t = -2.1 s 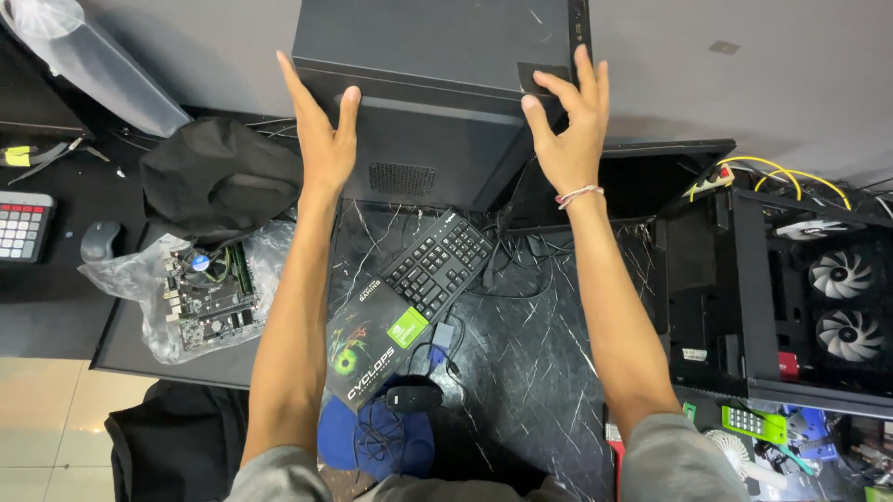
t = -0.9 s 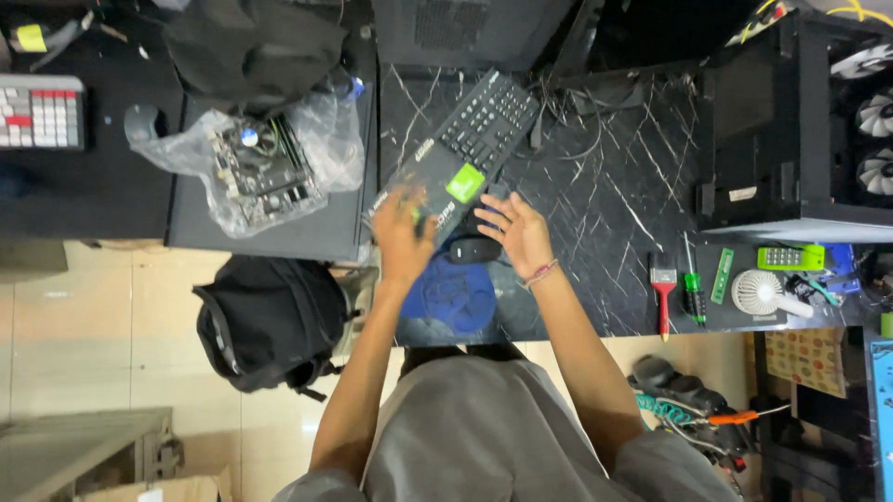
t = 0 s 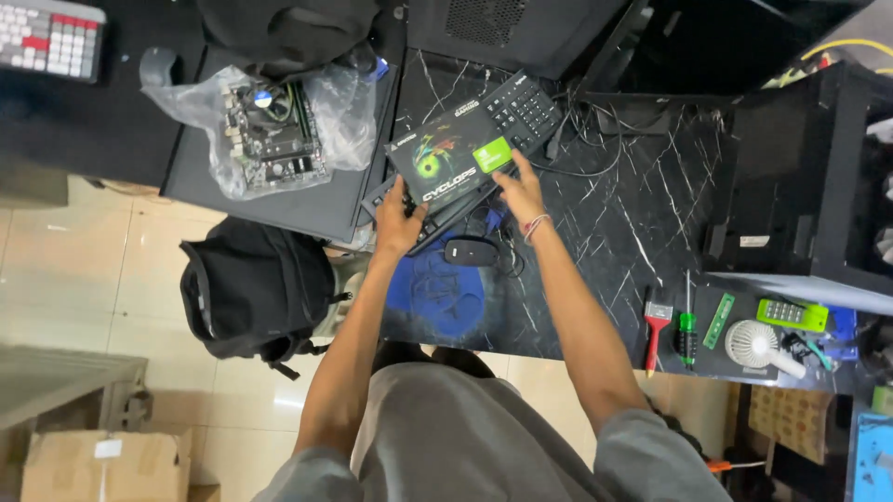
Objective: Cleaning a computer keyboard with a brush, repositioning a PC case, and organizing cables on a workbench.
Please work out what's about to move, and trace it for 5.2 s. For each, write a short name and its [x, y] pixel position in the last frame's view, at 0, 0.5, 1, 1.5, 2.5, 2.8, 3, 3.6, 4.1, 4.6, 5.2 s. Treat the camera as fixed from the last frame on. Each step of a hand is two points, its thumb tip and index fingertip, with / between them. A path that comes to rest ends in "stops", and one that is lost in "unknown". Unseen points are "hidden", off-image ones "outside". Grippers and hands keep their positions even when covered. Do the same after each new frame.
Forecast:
Cyclops graphics card box: [449, 156] [471, 92] stops
black wired keyboard: [463, 163] [461, 158] [469, 124] [468, 98] [474, 114] [474, 114] [474, 114] [474, 114] [474, 114] [483, 114] [477, 106]
black wired mouse: [470, 251] [470, 251] [470, 251] [470, 251] [473, 268] [449, 283] [437, 276] [445, 263] stops
black cable with blue VGA plug and adapter: [494, 219] [494, 219] [494, 219] [494, 219] [494, 219] [494, 219] [494, 219] [521, 219] [560, 266] [611, 236] [604, 222]
left hand: [423, 205]/[397, 175] [414, 213]/[369, 205] [401, 136]/[372, 109] [416, 116]/[406, 90] [447, 292]/[416, 261] [421, 267]/[422, 262] [420, 259]/[417, 243] [478, 220]/[473, 205] [559, 269]/[559, 259] [551, 165]/[570, 145] [544, 168]/[540, 143]
right hand: [493, 172]/[512, 151] [535, 107]/[549, 96] [540, 119]/[566, 118] [529, 131]/[529, 140] [481, 284]/[486, 255] [453, 306]/[461, 271] [434, 295]/[453, 262] [492, 258]/[507, 245] [542, 202]/[538, 198] [646, 209]/[635, 211] [632, 206]/[623, 202]

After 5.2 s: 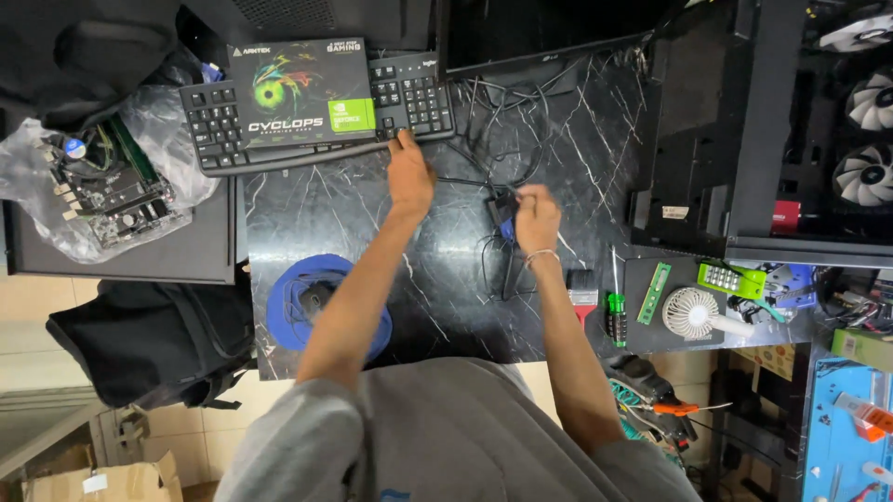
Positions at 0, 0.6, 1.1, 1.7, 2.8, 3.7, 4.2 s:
black cable with blue VGA plug and adapter: [504, 218] [513, 228] [544, 242] [489, 236] [537, 231] stops
black power cable: [505, 146] [520, 160] [546, 166] [517, 164] [526, 155] [523, 155] [513, 149]
left hand: [422, 169]/[409, 143] [435, 164]/[445, 136] [420, 129]/[431, 116] [377, 179]/[338, 154] [434, 156]/[436, 54] [421, 182]/[438, 86] [415, 194]/[454, 112]
right hand: [530, 197]/[520, 192] [475, 206]/[472, 198] [521, 203]/[520, 209] [487, 206]/[485, 227] [473, 203]/[513, 181] [458, 164]/[480, 106] [609, 105]/[595, 39]

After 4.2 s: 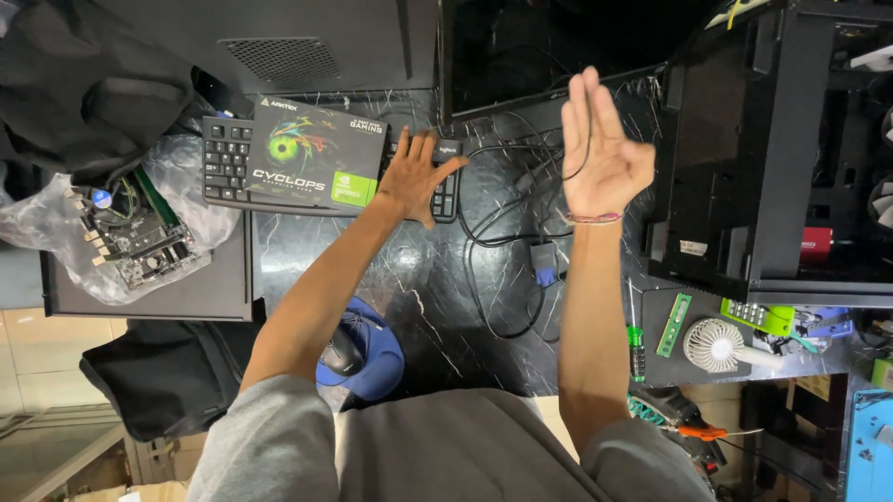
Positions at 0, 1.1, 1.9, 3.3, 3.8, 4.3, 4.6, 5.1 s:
black wired keyboard: [332, 170] [327, 149] stops
left hand: [427, 231]/[464, 150] [472, 255]/[455, 222] [499, 253]/[512, 240] [411, 138]/[379, 129] [431, 122]/[432, 121] [367, 171]/[343, 143] [404, 139]/[399, 143] [414, 119]/[402, 100]
right hand: [622, 154]/[606, 88] [515, 262]/[514, 235] [508, 231]/[502, 242] [409, 125]/[403, 94] [430, 150]/[439, 138] [478, 137]/[454, 142] [494, 153]/[490, 167] [429, 153]/[439, 159]

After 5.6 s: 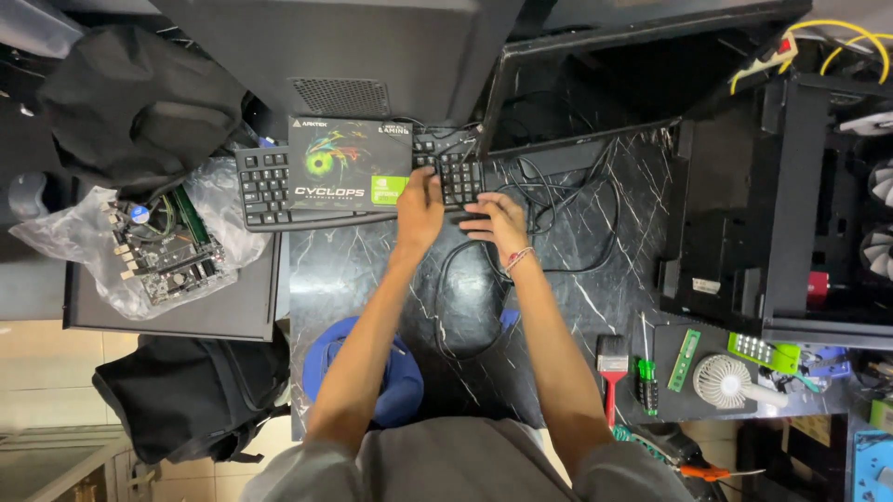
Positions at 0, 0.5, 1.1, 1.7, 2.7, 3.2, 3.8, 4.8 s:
black cable with blue VGA plug and adapter: [509, 310] [527, 305] [562, 298] [579, 332] [557, 320] [642, 341] [667, 318] [570, 269]
black power cable: [558, 230] [558, 230] [558, 230] [558, 230] [558, 230] [557, 230] [572, 252] [596, 259]
left hand: [434, 178]/[433, 171] [480, 279]/[482, 266] [461, 281]/[462, 234] [503, 238]/[513, 234] [563, 305]/[566, 316] [532, 248]/[532, 239] [523, 245]/[524, 223] [593, 291]/[579, 218]
right hand: [482, 204]/[478, 195] [504, 318]/[543, 294] [545, 306]/[567, 284] [567, 343]/[579, 315] [557, 296]/[551, 288] [659, 299]/[645, 318] [705, 278]/[694, 285] [647, 236]/[589, 219]

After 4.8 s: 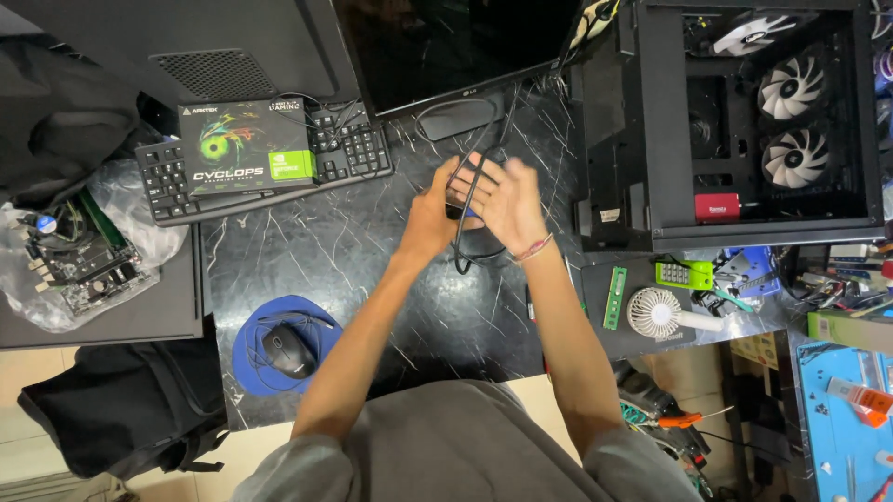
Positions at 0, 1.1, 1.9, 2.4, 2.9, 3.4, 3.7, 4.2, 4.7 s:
black wired mouse: [289, 351] [289, 351] [289, 351] [289, 340] [312, 330] [330, 313] [311, 322] [318, 310] [318, 310]
blue mouse pad: [287, 346] [287, 346] [287, 346] [295, 350] [310, 344] [309, 315] [300, 319] [303, 311] [303, 311]
black cable with blue VGA plug and adapter: [460, 209] [379, 227] [398, 233] stops
black power cable: [481, 195] [513, 222] [445, 219] stops
left hand: [487, 229]/[461, 159] [396, 233]/[381, 206] [333, 276]/[328, 262] [241, 339]/[218, 345] [261, 348]/[246, 340] [254, 294]/[241, 287] [236, 312]/[245, 325] [148, 326]/[154, 313] [25, 294]/[9, 291]
right hand: [514, 160]/[468, 157] [492, 218]/[493, 204] [375, 286]/[368, 270] [262, 382]/[265, 326] [274, 365]/[279, 321] [284, 336]/[292, 307] [251, 332]/[262, 329] [161, 320]/[156, 305] [97, 273]/[83, 249]

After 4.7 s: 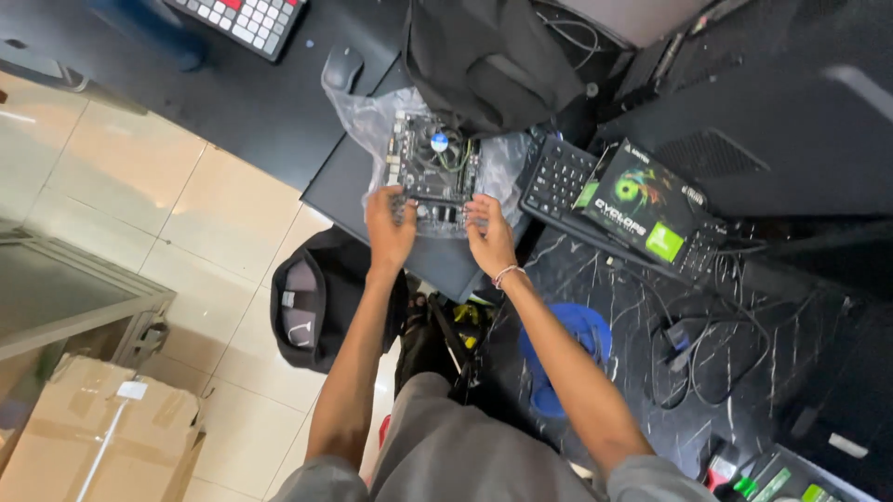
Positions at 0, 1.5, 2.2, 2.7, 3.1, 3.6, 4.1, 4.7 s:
black Sport Point tote bag: [488, 63] [535, 227] [408, 361] [199, 373] [43, 359] outside outside outside
left hand: [411, 202]/[401, 192] [540, 345]/[548, 312] [335, 487]/[342, 485] outside outside outside outside outside
right hand: [469, 223]/[475, 197] [534, 355]/[561, 323] [504, 414]/[495, 421] [209, 434]/[204, 435] [44, 406]/[60, 436] outside/[15, 146] outside outside

